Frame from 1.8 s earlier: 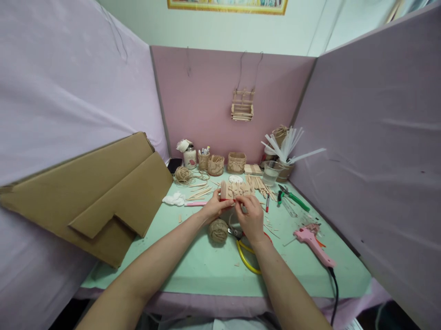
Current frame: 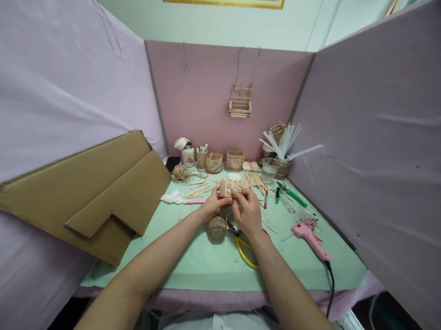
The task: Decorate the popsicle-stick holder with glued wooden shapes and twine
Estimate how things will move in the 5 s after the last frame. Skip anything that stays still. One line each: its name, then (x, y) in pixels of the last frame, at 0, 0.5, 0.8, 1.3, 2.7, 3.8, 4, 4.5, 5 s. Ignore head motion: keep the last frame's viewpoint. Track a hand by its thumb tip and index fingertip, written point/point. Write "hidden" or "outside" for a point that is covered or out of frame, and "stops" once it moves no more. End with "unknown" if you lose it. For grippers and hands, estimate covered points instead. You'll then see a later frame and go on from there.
strand of jute twine: (227, 214) (229, 213) (228, 214) (228, 215) hidden (237, 207) (240, 208) hidden hidden
right hand: (234, 200)/(232, 193) (237, 200)/(234, 189) (235, 200)/(231, 192) (235, 200)/(232, 194) (234, 201)/(232, 194) (238, 197)/(237, 197) (242, 196)/(240, 198) stops

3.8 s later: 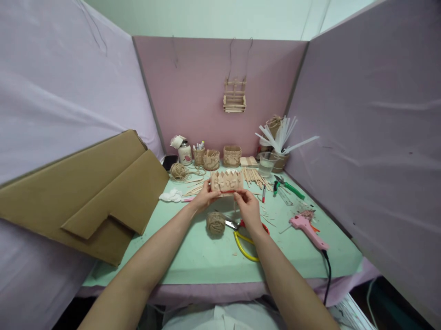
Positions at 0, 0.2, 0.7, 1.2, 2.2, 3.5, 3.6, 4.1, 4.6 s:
popsicle-stick holder with red trim: (227, 183) (229, 185) (231, 188) (232, 189) (231, 188) (228, 190) (228, 190) (230, 189) (226, 193)
left hand: (222, 193)/(217, 179) (224, 194)/(219, 180) (227, 198)/(221, 182) (228, 198)/(222, 183) (228, 196)/(220, 183) (217, 200)/(211, 186) (213, 196)/(208, 187) (225, 202)/(213, 177) (220, 197)/(220, 194)
right hand: (235, 192)/(234, 192) (238, 191)/(237, 194) (239, 194)/(239, 196) (240, 193)/(240, 195) (231, 197)/(230, 197) (236, 202)/(234, 206) (236, 202)/(233, 206) (235, 203)/(232, 205) (236, 197)/(233, 198)

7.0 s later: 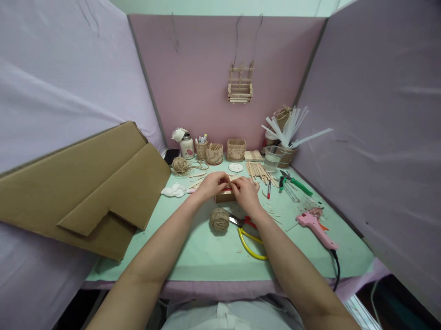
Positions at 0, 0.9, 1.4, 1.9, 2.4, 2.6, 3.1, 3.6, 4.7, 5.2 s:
right hand: (232, 183)/(229, 185) (232, 183)/(228, 183) (241, 183)/(237, 182) (241, 184)/(238, 186) (239, 181)/(235, 183) (239, 181)/(235, 182) (235, 184)/(234, 187) stops

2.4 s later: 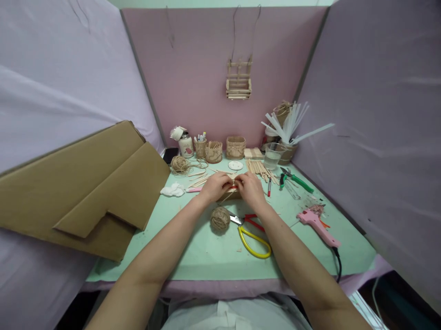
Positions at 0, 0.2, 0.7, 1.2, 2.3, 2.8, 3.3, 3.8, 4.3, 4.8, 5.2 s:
red and yellow scissors: (248, 230) (248, 230) (248, 230) (248, 230) (248, 230) (248, 230) (249, 229) (252, 232) (276, 217) (253, 215) (253, 213)
strand of jute twine: (230, 193) (233, 195) (234, 199) hidden hidden hidden (238, 192) (238, 191) (237, 190) (231, 183) (230, 183)
left hand: (231, 184)/(233, 186) (232, 184)/(233, 184) (226, 180)/(228, 179) (225, 185)/(229, 188) (230, 188)/(232, 188) (232, 188)/(233, 188) (230, 186)/(232, 188) (230, 187)/(232, 188) (229, 184)/(231, 186) (226, 182)/(229, 183) (222, 183)/(224, 183)
right hand: (238, 180)/(235, 181) (238, 180)/(235, 181) (234, 182)/(233, 185) (234, 184)/(235, 188) (235, 186)/(235, 190) (235, 185)/(235, 187) (252, 218)/(253, 214) (266, 237)/(263, 234) (268, 221)/(270, 223) (249, 207)/(251, 221) (249, 205)/(248, 219)

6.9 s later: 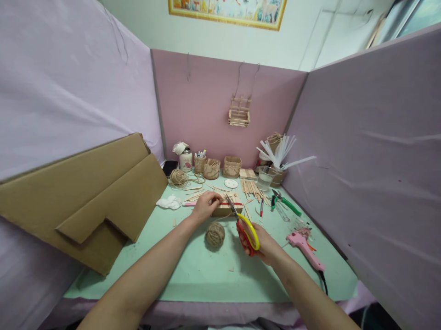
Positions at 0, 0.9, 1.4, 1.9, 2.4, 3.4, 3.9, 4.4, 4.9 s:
red and yellow scissors: (242, 225) (247, 228) (252, 257) stops
left hand: (218, 200)/(222, 201) (219, 200)/(222, 201) (221, 200)/(223, 201) (227, 203)/(229, 204) (224, 203)/(230, 206) (224, 203)/(229, 204) (226, 199)/(228, 194) (223, 199)/(229, 195) (226, 201)/(229, 199)
right hand: (237, 218)/(241, 232) (240, 226)/(245, 236) (258, 260)/(260, 263) (239, 204)/(237, 207) (233, 195)/(227, 196) (235, 197)/(228, 196) (258, 202)/(253, 199) (302, 236)/(298, 237) (295, 241)/(294, 241)

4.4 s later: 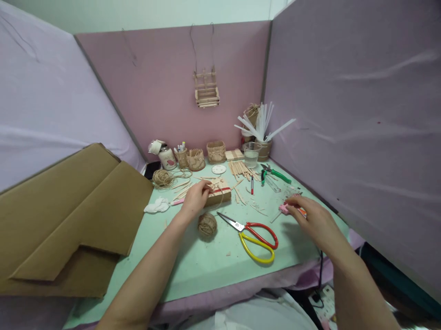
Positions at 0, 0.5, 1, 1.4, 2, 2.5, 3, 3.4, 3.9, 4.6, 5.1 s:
right hand: (288, 206)/(286, 208) (284, 212)/(284, 211) (279, 208)/(278, 205) (218, 184)/(214, 186) (214, 188)/(212, 191) (215, 188)/(215, 191) (217, 188)/(212, 188) (216, 188)/(213, 192) (216, 189)/(212, 189) (218, 196)/(214, 196) (221, 199)/(213, 196)

